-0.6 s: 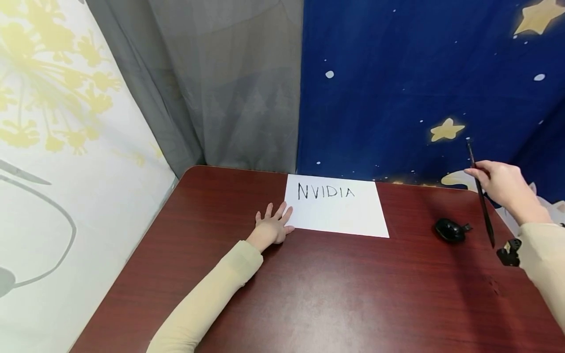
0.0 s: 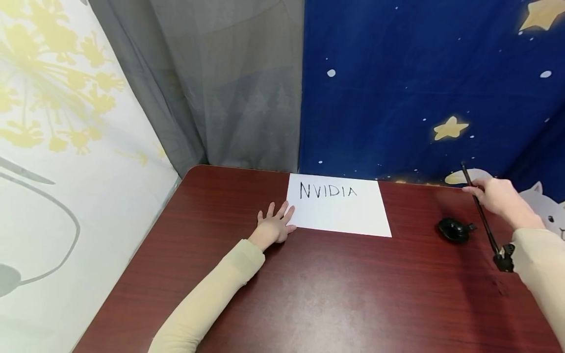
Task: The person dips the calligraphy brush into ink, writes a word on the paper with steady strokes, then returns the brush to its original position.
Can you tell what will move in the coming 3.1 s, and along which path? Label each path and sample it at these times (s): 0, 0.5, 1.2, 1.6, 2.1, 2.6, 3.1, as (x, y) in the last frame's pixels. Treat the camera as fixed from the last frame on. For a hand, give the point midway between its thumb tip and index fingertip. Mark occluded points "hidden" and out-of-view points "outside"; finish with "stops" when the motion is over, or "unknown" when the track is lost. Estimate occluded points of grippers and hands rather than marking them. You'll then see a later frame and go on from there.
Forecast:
black calligraphy brush: (480, 212) (472, 221) (468, 223) (469, 225) stops
right hand: (462, 189) (455, 200) (452, 209) (451, 212) (451, 216) (453, 220) (456, 220)

